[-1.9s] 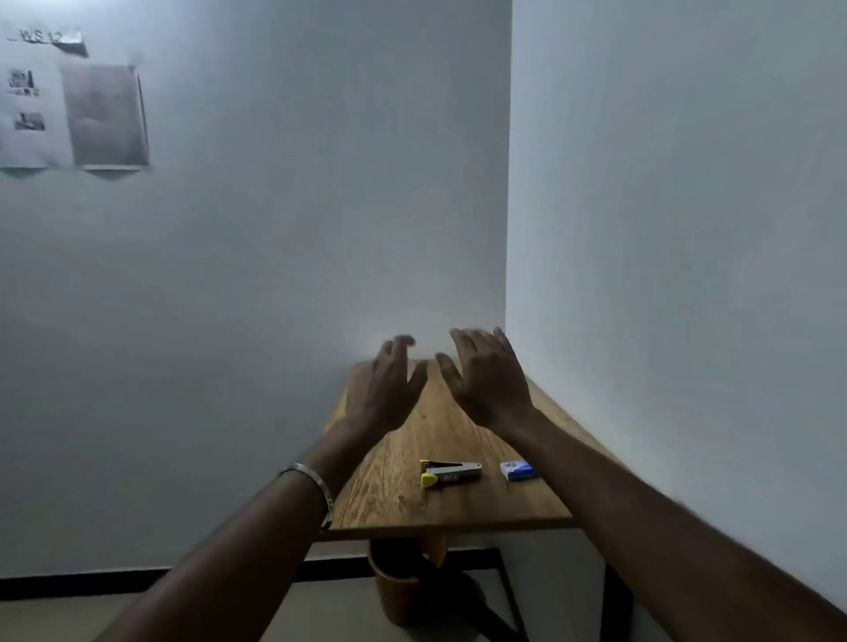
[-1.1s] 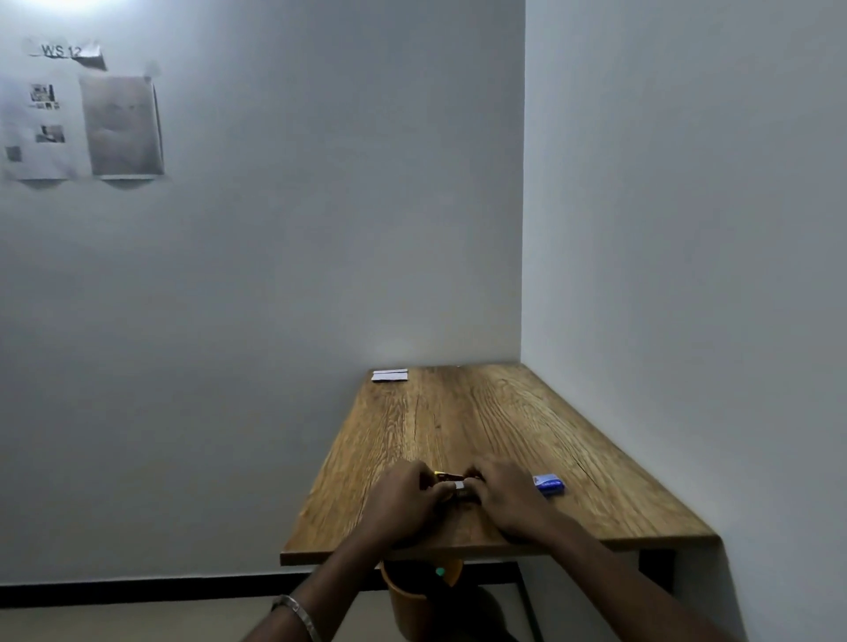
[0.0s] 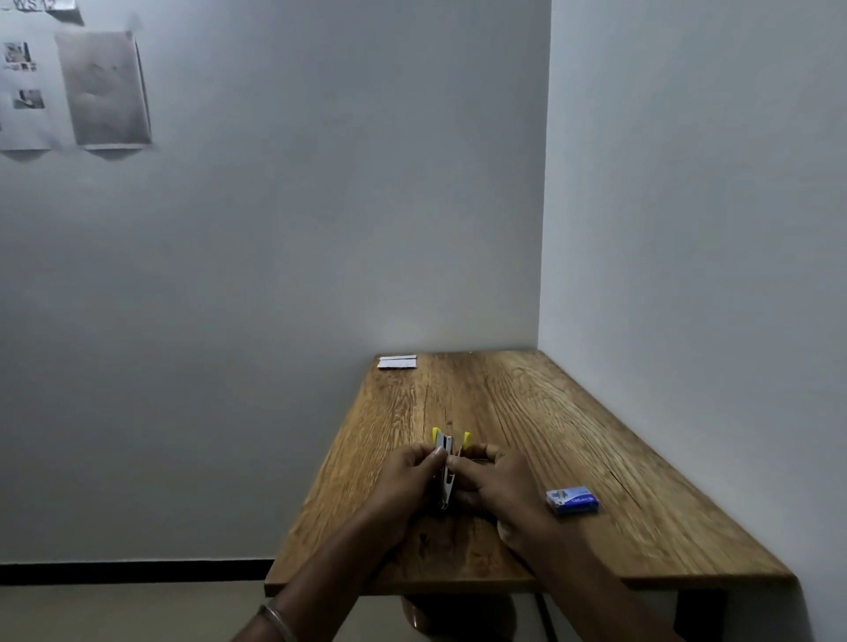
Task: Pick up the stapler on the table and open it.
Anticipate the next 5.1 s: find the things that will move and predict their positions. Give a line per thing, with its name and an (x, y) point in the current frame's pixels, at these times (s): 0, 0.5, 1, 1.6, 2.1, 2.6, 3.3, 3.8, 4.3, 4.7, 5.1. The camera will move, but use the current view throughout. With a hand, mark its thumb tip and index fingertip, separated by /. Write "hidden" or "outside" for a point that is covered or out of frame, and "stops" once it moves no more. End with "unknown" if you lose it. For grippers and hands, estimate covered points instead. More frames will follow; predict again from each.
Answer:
yellow and silver stapler: (449, 466) (444, 467) (446, 445) (440, 453) (433, 454) (426, 459) (430, 455) (429, 459) (424, 461) (442, 445) (465, 463)
left hand: (442, 448)/(458, 462) (426, 437)/(438, 442) (452, 453)/(451, 441) (456, 464)/(441, 453) (447, 463)/(435, 455) (450, 463)/(434, 458) (448, 463)/(434, 457) (445, 469)/(434, 460) (446, 468)/(432, 459) (451, 453)/(447, 447) (468, 452)/(467, 445)
right hand: (446, 460)/(453, 453) (460, 452)/(465, 445) (478, 455)/(473, 444) (465, 453)/(478, 430) (470, 455)/(466, 436) (462, 452)/(454, 435) (506, 459)/(505, 433) (477, 461)/(469, 434) (477, 465)/(450, 440) (480, 454)/(462, 453) (475, 448)/(460, 437)

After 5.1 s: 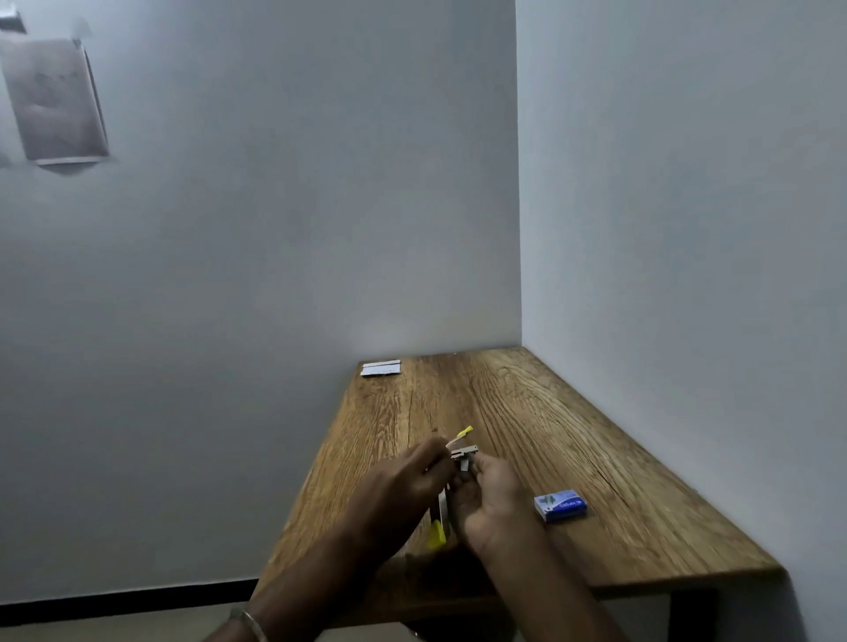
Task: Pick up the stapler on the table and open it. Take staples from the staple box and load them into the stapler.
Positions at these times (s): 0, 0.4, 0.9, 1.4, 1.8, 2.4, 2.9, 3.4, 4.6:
yellow and silver stapler: (447, 477) (420, 441) (430, 464) (429, 469) (424, 470) (432, 486) stops
blue staple box: (560, 504) (560, 504) (560, 504) (560, 504) (560, 504) (560, 504) (560, 504) (560, 504) (541, 506)
short piece of staple strip: (464, 466) (487, 469) hidden hidden hidden (559, 468) stops
left hand: (451, 464)/(450, 456) (434, 447)/(425, 440) (442, 472)/(426, 471) (445, 475)/(426, 470) (437, 474)/(424, 465) (406, 486)/(398, 474) (407, 496)/(398, 477) (496, 495)/(494, 498) (533, 510)/(526, 487)
right hand: (459, 458)/(442, 448) (482, 458)/(460, 456) (559, 471)/(538, 431) (485, 461)/(475, 430) (459, 473)/(450, 467) (466, 484)/(456, 476) (464, 486)/(454, 466) (566, 501)/(554, 472) (562, 509)/(549, 477)

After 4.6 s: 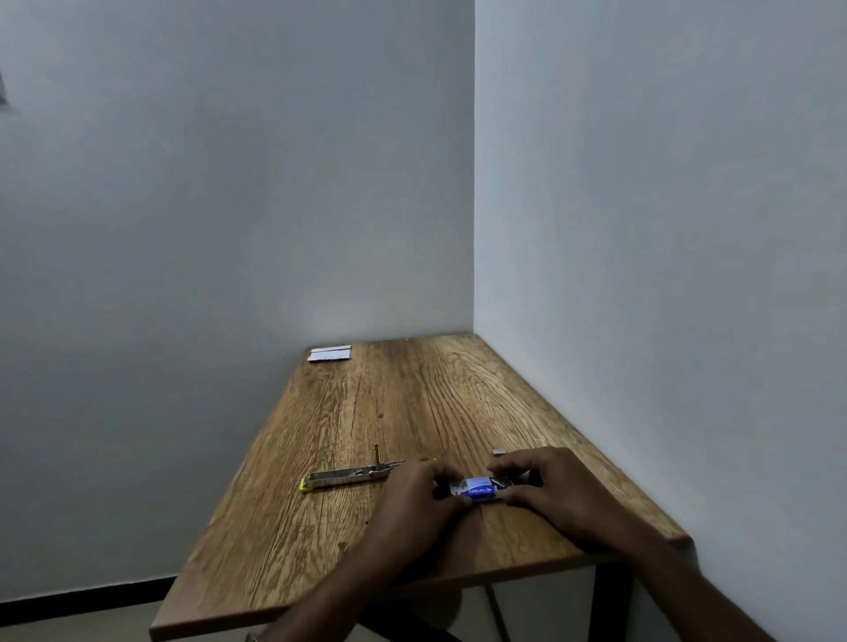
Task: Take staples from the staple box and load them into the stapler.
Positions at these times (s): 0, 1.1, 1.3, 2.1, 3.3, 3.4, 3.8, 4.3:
silver staple strip: hidden hidden hidden hidden (507, 450) (507, 451) (498, 435) (406, 456)
left hand: (470, 494)/(464, 472) (469, 492)/(463, 468) (469, 492)/(463, 467) (468, 492)/(462, 467) (469, 494)/(463, 467) (468, 494)/(462, 467) (423, 450)/(423, 442) (365, 469)/(362, 448)
right hand: (498, 492)/(487, 461) (502, 474)/(504, 474) (502, 461)/(502, 460) (501, 471)/(498, 465) (509, 450)/(493, 444) (511, 447)/(492, 440) (483, 442)/(473, 433) (403, 461)/(395, 432)

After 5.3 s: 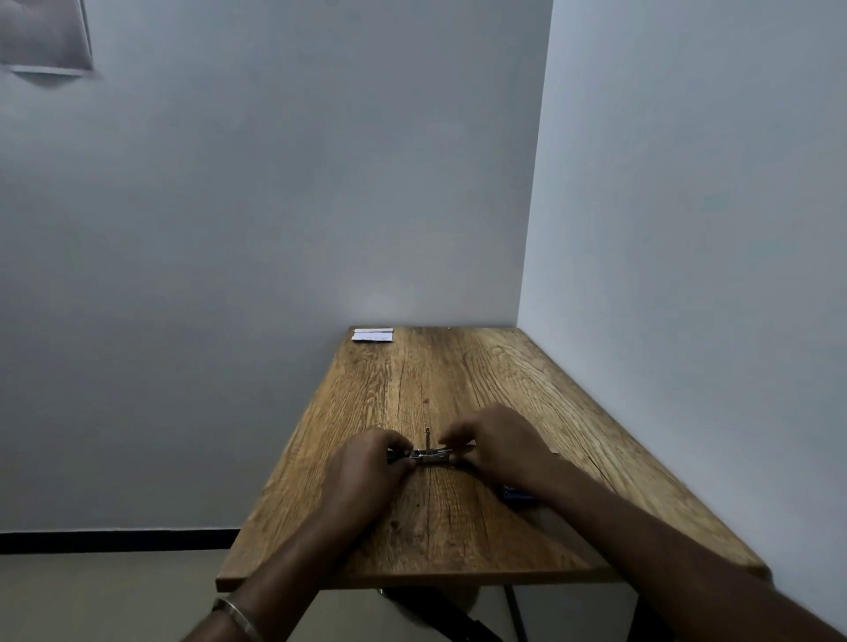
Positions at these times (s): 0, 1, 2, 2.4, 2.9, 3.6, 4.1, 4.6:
yellow and silver stapler: (421, 455) (424, 457) (420, 456) (424, 458) (422, 445) (442, 433) (444, 433) (442, 423)
left hand: (412, 455)/(413, 440) (412, 456)/(412, 442) (413, 454)/(412, 440) (402, 462)/(390, 438) (420, 426)/(417, 403) (445, 434)/(458, 444) (468, 437)/(457, 436) (462, 430)/(446, 423)
right hand: (447, 450)/(437, 432) (489, 444)/(475, 441) (452, 453)/(451, 446) (478, 463)/(473, 449) (466, 449)/(463, 440) (460, 433)/(461, 414) (451, 387)/(436, 415) (456, 385)/(432, 415)

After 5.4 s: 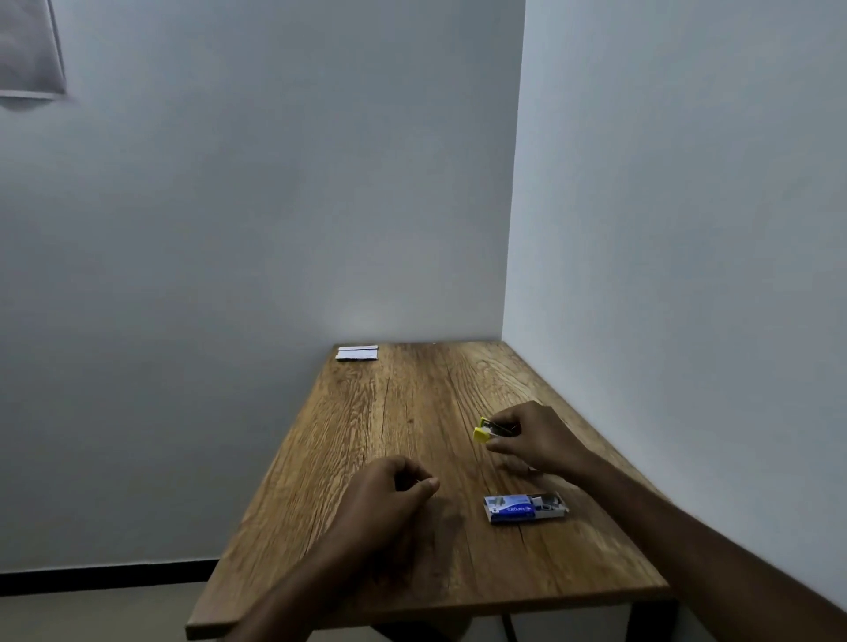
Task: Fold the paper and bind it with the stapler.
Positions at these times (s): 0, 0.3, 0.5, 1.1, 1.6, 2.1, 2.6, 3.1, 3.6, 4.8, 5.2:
yellow and silver stapler: (496, 429) (488, 440) (487, 443) (492, 446) stops
white paper slip: (357, 352) (357, 352) (357, 352) (357, 352) (357, 352) (357, 352) (356, 353) (356, 378) (369, 439) (369, 452) (367, 452)
left hand: (435, 478)/(435, 476) (437, 484)/(435, 480) (436, 482)/(434, 480) (389, 422)/(384, 405) (361, 384)/(355, 359) (357, 367)/(348, 354) (356, 363)/(349, 370) (354, 397)/(343, 406) (366, 463)/(352, 471) (347, 458)/(351, 457) (343, 452)/(345, 453)
right hand: (487, 446)/(486, 425) (480, 457)/(477, 434) (483, 455)/(481, 430) (432, 426)/(427, 387) (378, 388)/(378, 359) (367, 372)/(370, 359) (361, 366)/(368, 370) (366, 401)/(374, 408) (389, 469)/(400, 474) (394, 454)/(393, 453) (392, 445)/(391, 447)

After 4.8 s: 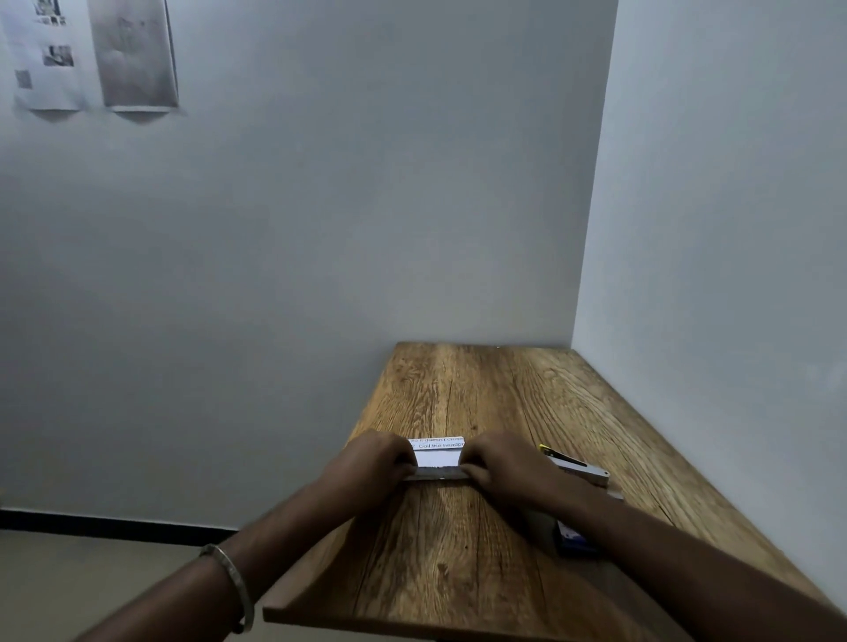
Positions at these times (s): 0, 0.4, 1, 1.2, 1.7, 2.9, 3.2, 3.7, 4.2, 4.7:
yellow and silver stapler: (576, 466) (576, 466) (576, 466) (576, 466) (576, 466) (550, 458) (540, 460) (495, 463) (490, 457) (493, 464)
white paper slip: (435, 458) (433, 456) (431, 456) (431, 455) (425, 455) (437, 445) (436, 440) (427, 430) stops
left hand: (412, 460)/(415, 459) (408, 454)/(409, 455) (412, 462)/(425, 451) (418, 467)/(432, 455) (396, 454)/(386, 473) (417, 465)/(411, 467) (420, 460)/(413, 463) (420, 450)/(413, 455) stops
right hand: (460, 462)/(458, 460) (458, 452)/(456, 454) (452, 456)/(449, 453) (452, 468)/(456, 473) (444, 463)/(450, 464) (530, 474)/(549, 452) (531, 468)/(539, 460) (474, 438)/(475, 468) (463, 428)/(458, 453) (459, 436)/(459, 452)

